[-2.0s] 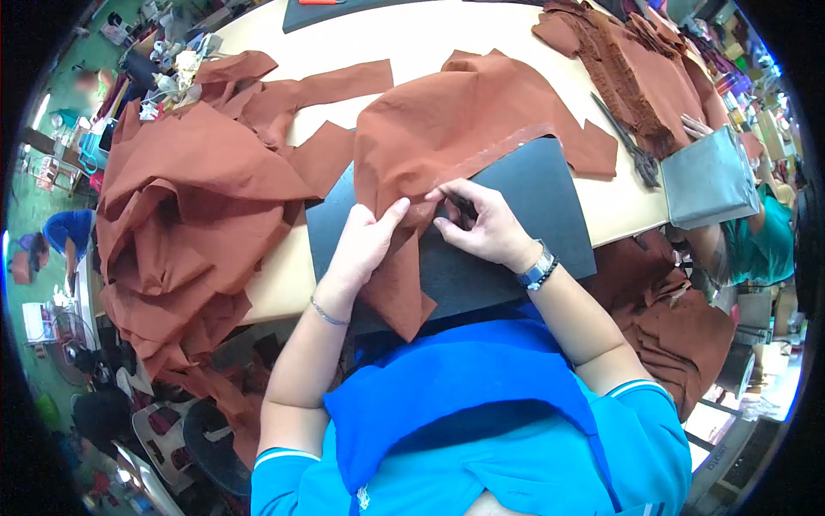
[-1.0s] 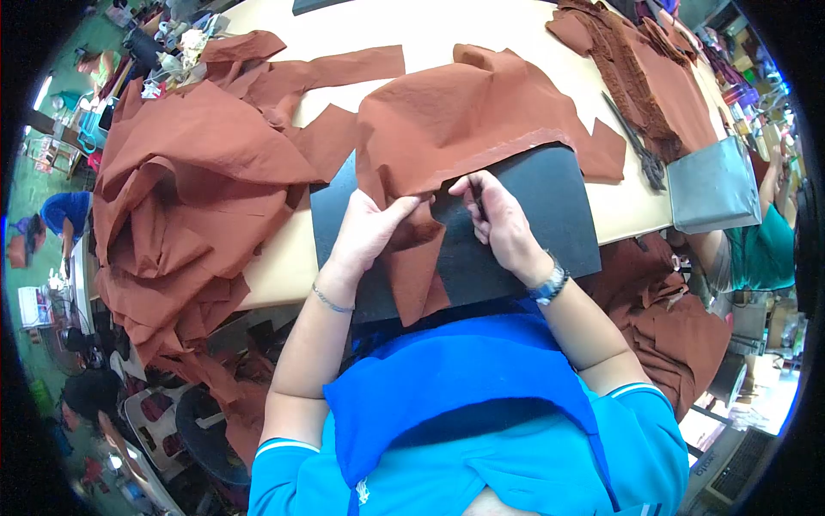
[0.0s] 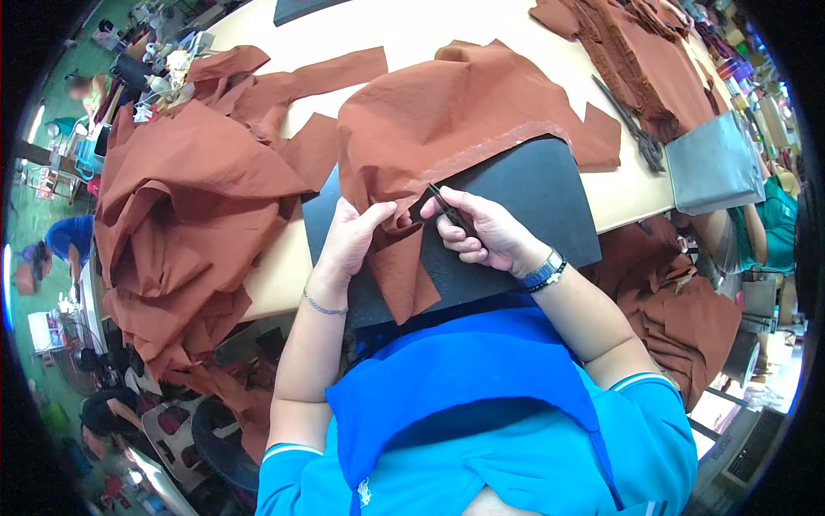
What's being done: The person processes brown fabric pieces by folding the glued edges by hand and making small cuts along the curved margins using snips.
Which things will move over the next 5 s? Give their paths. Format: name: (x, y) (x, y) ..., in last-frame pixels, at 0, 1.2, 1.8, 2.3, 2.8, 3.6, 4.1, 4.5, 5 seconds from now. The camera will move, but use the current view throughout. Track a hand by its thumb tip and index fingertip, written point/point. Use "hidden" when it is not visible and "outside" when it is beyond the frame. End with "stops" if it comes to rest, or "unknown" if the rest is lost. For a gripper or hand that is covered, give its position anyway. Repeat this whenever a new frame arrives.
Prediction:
small black thread snips: (449, 210) (447, 209) (463, 151) (504, 152) (487, 174) (483, 174) (479, 175) (541, 161) (613, 139)
brown U-shaped fabric piece: (445, 114) (444, 117) (434, 134) (383, 121) (378, 127) (375, 125) (374, 126) (373, 127) (376, 143)
left hand: (389, 201)/(398, 195) (388, 199)/(396, 189) (372, 263)/(330, 213) (432, 165)/(433, 152) (432, 161)/(429, 158) (431, 160)/(427, 157) unknown
right hand: (445, 188)/(427, 215) (444, 189)/(426, 215) (441, 185)/(457, 146) (498, 122)/(466, 134) (483, 150)/(460, 168) (481, 151)/(461, 169) (476, 151)/(456, 170) (542, 125)/(521, 137) (532, 147)/(547, 122)

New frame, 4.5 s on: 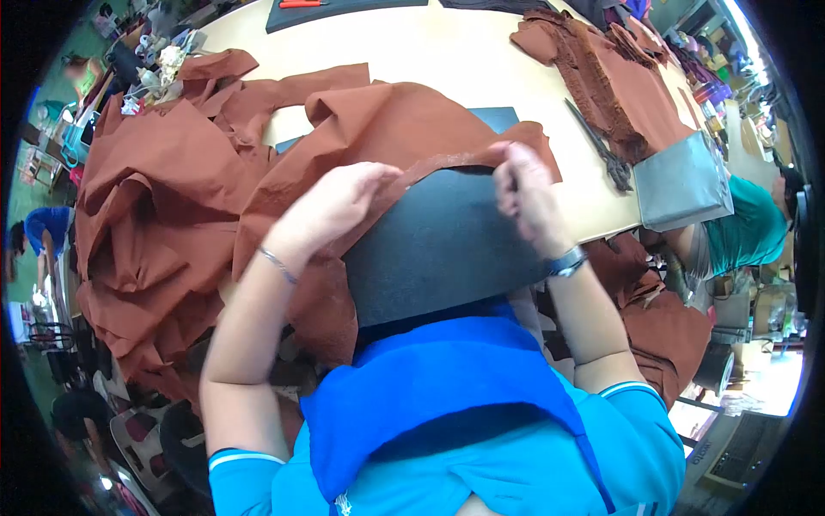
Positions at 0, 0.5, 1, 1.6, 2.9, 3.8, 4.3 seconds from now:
small black thread snips: (511, 178) (579, 159) stops
brown U-shaped fabric piece: (355, 139) (354, 156) (370, 210) (364, 208) (391, 242) (386, 242) (435, 236)
left hand: (381, 185)/(394, 172) (386, 109)/(348, 94) (388, 251)/(356, 169) (466, 219)/(451, 193) (413, 182)/(426, 184) (406, 165)/(416, 161) (416, 230)/(403, 182)
right hand: (513, 144)/(493, 155) (502, 164)/(518, 141) (556, 192)/(546, 186) (528, 169)/(517, 148) (475, 223)/(468, 200) (480, 221)/(472, 202) (547, 134)/(543, 121)

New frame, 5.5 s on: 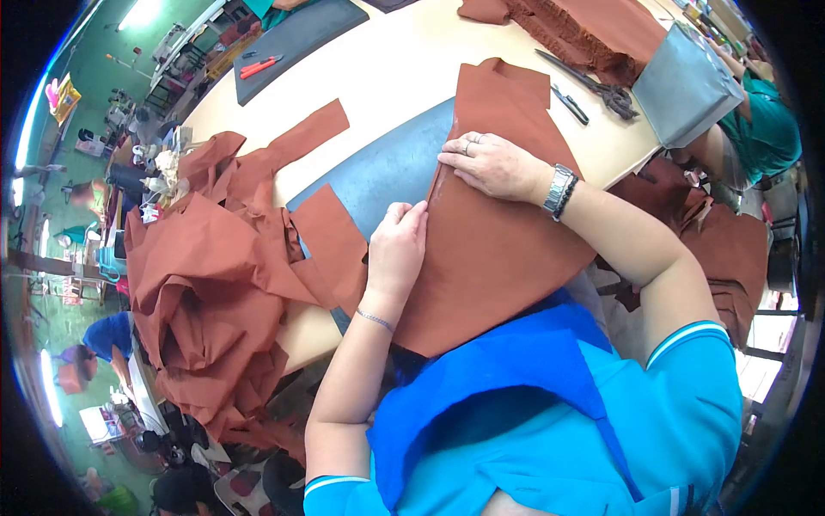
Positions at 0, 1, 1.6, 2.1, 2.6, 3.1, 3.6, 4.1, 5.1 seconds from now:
brown U-shaped fabric piece: (490, 239) (491, 247) (498, 240) (493, 238) (501, 233) (474, 213) (239, 425) (329, 495) (294, 457)
left hand: (424, 214)/(423, 205) (412, 243)/(412, 233) (379, 274)/(386, 263) (361, 283)/(370, 271) (361, 288)/(353, 278) (405, 305)/(369, 279) (186, 475)/(181, 461) outside (190, 450)/(186, 442)
right hand: (457, 183)/(442, 159) (452, 220)/(438, 163) (430, 284)/(407, 243) (425, 301)/(395, 255) (441, 295)/(404, 242) (412, 278)/(401, 222) (417, 155)/(404, 135) (423, 156)/(407, 138) (419, 164)/(407, 152)

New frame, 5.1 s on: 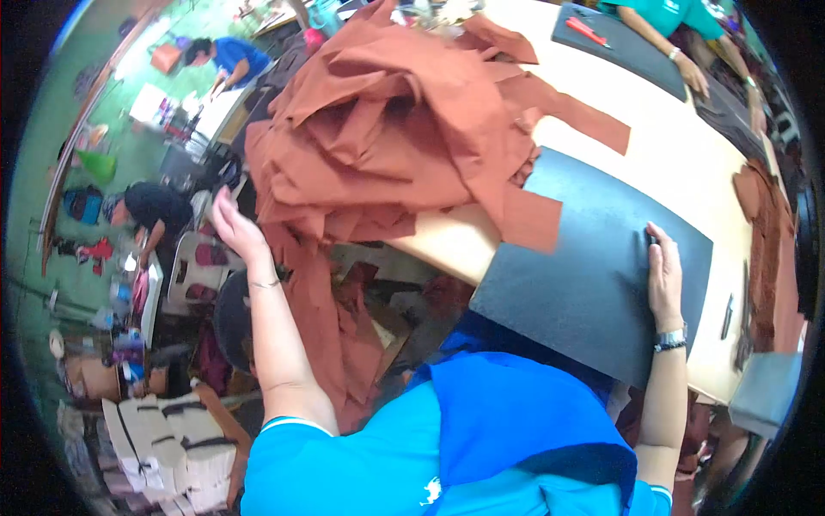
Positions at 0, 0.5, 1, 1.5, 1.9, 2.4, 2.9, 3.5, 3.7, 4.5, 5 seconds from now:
small black thread snips: (727, 316) (727, 316) (727, 316) (728, 314) (691, 257) (679, 219) (627, 289) (673, 223) (656, 253) (633, 263) (633, 263)
brown U-shaped fabric piece: (400, 110) (458, 110) (645, 192) (664, 227) (670, 220) (686, 207) (682, 226) (672, 202) (671, 200) (673, 209) (672, 209)
left hand: (227, 203)/(230, 192) (566, 125)/(550, 120) (630, 269)/(633, 232) (578, 261)/(569, 235) (611, 274)/(584, 263) (586, 244)/(573, 227) (619, 236)/(618, 240) (596, 220)/(601, 211) (604, 221)/(605, 209) stops
right hand: (654, 246)/(651, 227) (668, 245)/(658, 227) (696, 261)/(696, 248) (726, 321)/(738, 309) (691, 259)/(699, 252) (668, 227)/(682, 220) (619, 282)/(626, 294) (666, 227)/(675, 225) (660, 246)/(650, 240) (645, 248)/(626, 258) (642, 247)/(626, 256)

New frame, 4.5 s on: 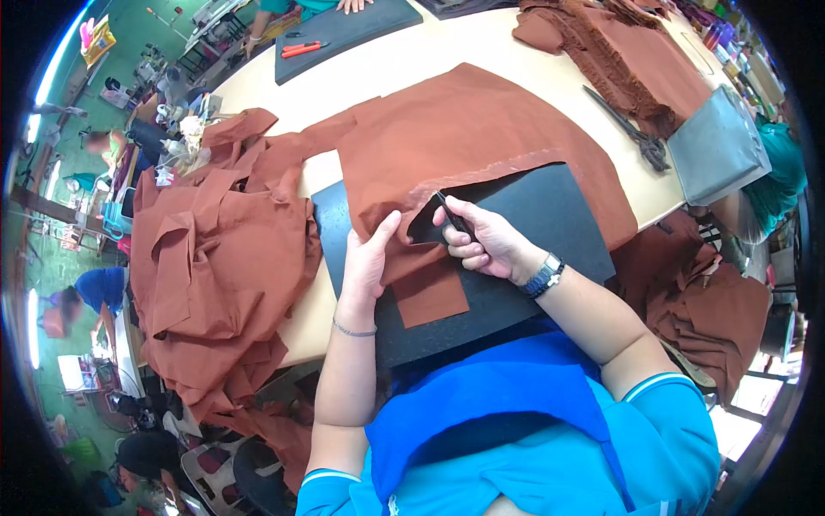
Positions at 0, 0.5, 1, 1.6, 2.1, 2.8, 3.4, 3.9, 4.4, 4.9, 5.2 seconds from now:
small black thread snips: (454, 217) (453, 218) (449, 220) (394, 236) (525, 216) (509, 148) (532, 184) (506, 174) (498, 173) stops
brown U-shaped fabric piece: (464, 126) (463, 127) (459, 126) (426, 171) (451, 161) (401, 156) (394, 151) (409, 133) (397, 141) stops
left hand: (395, 213)/(393, 199) (395, 214)/(393, 200) (395, 213)/(394, 198) (330, 256)/(329, 247) (483, 199)/(499, 175) (297, 284)/(298, 276) (465, 174)/(460, 167) (453, 169)/(449, 168) stops
right hand: (451, 197)/(440, 222) (448, 198)/(438, 221) (443, 198)/(435, 223) (393, 244)/(394, 215) (505, 215)/(504, 212) (504, 158)/(510, 137) (526, 159)/(512, 174) (504, 154)/(486, 170) (500, 155)/(484, 172) stops

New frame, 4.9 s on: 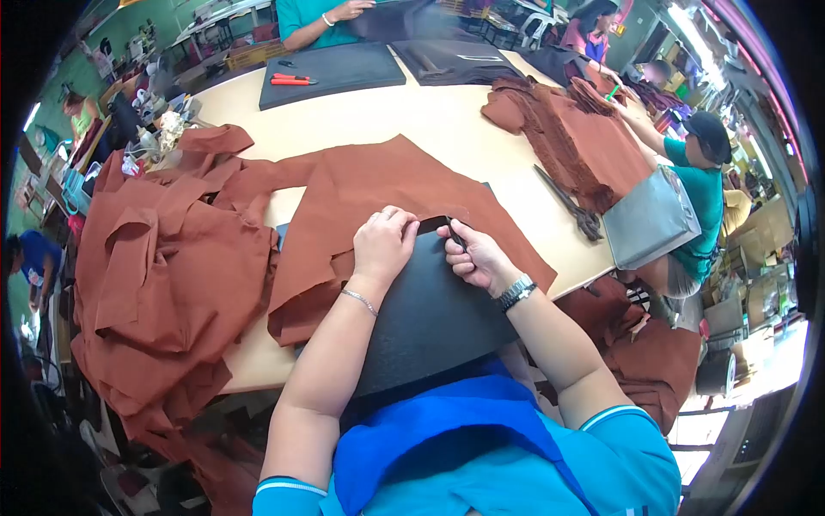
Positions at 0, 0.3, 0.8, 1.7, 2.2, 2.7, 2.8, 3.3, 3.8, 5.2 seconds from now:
small black thread snips: (456, 235) (454, 233) (549, 206) (564, 224) stops
brown U-shaped fabric piece: (367, 191) (369, 191) (370, 198) (373, 276) (416, 299) (408, 332) (407, 332) (402, 317) (413, 321) (401, 328)
left hand: (415, 223)/(411, 222) (415, 224)/(411, 222) (350, 221)/(352, 202) (357, 303)/(314, 288) (383, 315)/(371, 266) (379, 361)/(370, 288) (404, 336)/(402, 280) (473, 304)/(466, 288) (455, 291)/(457, 288) (407, 275)/(421, 273)
right hand: (455, 217)/(439, 232) (454, 216)/(439, 231) (537, 202)/(541, 197) (462, 261)/(459, 255) (588, 191)/(587, 178) (509, 282)/(499, 260) (503, 293)/(490, 276) (521, 255)/(510, 245) (500, 288)/(491, 285) (463, 299)/(441, 280)

